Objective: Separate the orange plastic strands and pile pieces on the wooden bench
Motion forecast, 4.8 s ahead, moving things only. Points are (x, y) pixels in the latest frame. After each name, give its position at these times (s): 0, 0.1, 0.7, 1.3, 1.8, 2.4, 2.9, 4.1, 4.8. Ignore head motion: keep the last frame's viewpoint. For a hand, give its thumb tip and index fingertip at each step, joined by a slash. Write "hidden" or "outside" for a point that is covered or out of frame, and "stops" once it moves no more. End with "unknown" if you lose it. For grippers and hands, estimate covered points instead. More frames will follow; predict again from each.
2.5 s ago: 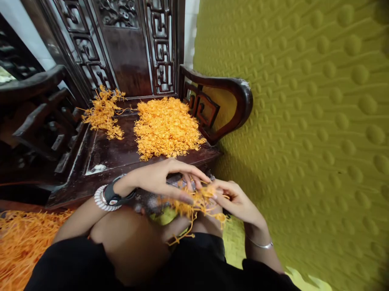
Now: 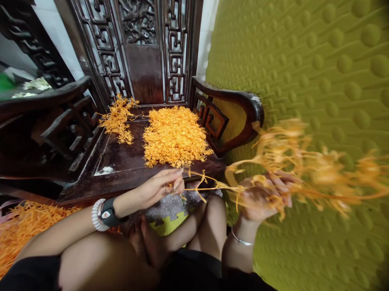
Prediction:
branched orange plastic sprig: (292, 170) (309, 197) (189, 201) (185, 196) (194, 205) (189, 230) (182, 226) (196, 201) (207, 192)
left hand: (185, 173)/(175, 191) (185, 178)/(177, 197) (192, 174)/(193, 153) (175, 191)/(185, 196) (201, 219)/(204, 187) (199, 207)/(195, 194) (189, 193)/(177, 193) (186, 128)/(183, 127) (214, 148)/(220, 160)

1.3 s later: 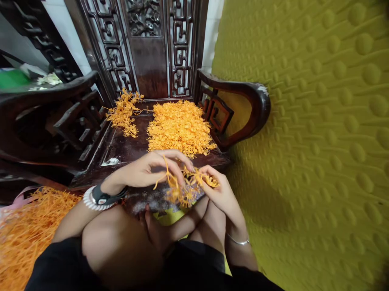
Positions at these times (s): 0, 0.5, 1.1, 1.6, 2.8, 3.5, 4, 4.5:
branched orange plastic sprig: (185, 184) (194, 193) (189, 216) (182, 212) (197, 190) (207, 182) (196, 210) (213, 192)
left hand: (175, 177)/(184, 182) (200, 207)/(205, 176) (199, 196)/(196, 183) (190, 182)/(178, 182) (189, 121)/(187, 120) (215, 138)/(221, 152) (217, 179)/(210, 176) (204, 150)/(196, 153)
right hand: (196, 179)/(198, 180) (196, 185)/(199, 166) (196, 189)/(194, 172) (187, 193)/(187, 194) (227, 177)/(221, 185) (246, 173)/(238, 186) (212, 196)/(223, 211) (257, 191)/(249, 216)

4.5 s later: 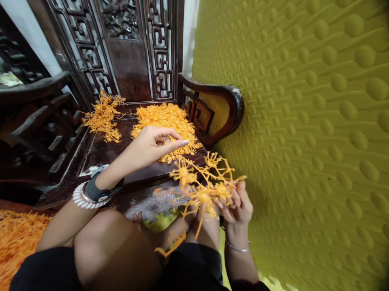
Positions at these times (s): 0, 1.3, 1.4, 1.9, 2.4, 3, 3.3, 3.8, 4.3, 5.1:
branched orange plastic sprig: (202, 188) (199, 179) (199, 179) (201, 196) (204, 188) (186, 192) (189, 205) (184, 188) (182, 188) (196, 197)
left hand: (190, 147)/(183, 151) (201, 168)/(188, 178) (197, 163)/(186, 174) (174, 117)/(176, 130) (204, 160)/(207, 153) (204, 138)/(186, 153) (176, 112)/(160, 133) (195, 131)/(184, 149) (192, 130)/(180, 153) (172, 113)/(159, 119)
right hand: (240, 181)/(235, 205) (217, 175)/(216, 195) (213, 175)/(214, 195) (229, 189)/(231, 213) (222, 185)/(219, 208) (202, 178)/(201, 197) (207, 197)/(212, 223) (197, 179)/(202, 200) (196, 178)/(204, 194) (225, 177)/(229, 198)

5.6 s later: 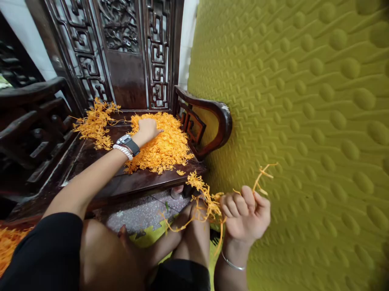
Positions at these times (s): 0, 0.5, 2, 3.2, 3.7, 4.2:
branched orange plastic sprig: (210, 204) (210, 208) (199, 201) (182, 202) (174, 228) (167, 215)
left hand: (168, 126)/(154, 127) (205, 214)/(214, 182) (208, 210)/(197, 202) (196, 188)/(176, 192) (201, 191)/(180, 201) (191, 173)/(172, 185)
right hand: (254, 189)/(251, 209) (265, 185)/(264, 196) (211, 202)/(215, 224) (201, 196)/(207, 180) (185, 207)/(189, 224) (190, 202)/(191, 224)

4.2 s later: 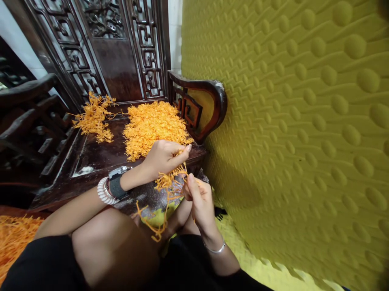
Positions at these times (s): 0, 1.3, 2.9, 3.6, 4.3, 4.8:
branched orange plastic sprig: (170, 188) (180, 190) (196, 188) (191, 197) (188, 177) (191, 169)
left hand: (189, 149)/(172, 162) (185, 130)/(175, 147) (203, 174)/(186, 186) (176, 168)/(159, 186) (159, 121)/(156, 121) (157, 115)/(158, 115)
right hand: (190, 174)/(193, 195) (203, 189)/(206, 211) (215, 169)/(219, 192) (216, 198)/(236, 229) (221, 168)/(215, 191) (219, 157)/(214, 178)

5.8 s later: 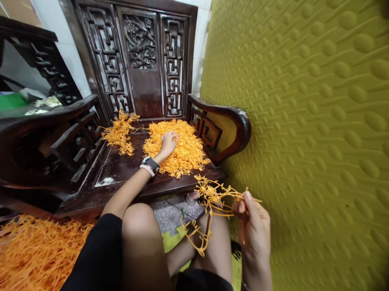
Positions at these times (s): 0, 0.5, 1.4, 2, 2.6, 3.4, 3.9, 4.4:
branched orange plastic sprig: (211, 202) (206, 195) (200, 198) (264, 261) (212, 244) (169, 200) hidden hidden
left hand: (172, 141)/(178, 142) (193, 135)/(197, 134) (206, 194)/(198, 201) (164, 186)/(151, 196) (192, 139)/(190, 132) (181, 179)/(183, 190) unknown
right hand: (246, 192)/(243, 214) (245, 188)/(238, 208) (207, 196)/(211, 178) (266, 248)/(269, 250) (230, 191)/(227, 188) (213, 185)/(209, 179) (152, 189)/(150, 192) (145, 209)/(145, 204)

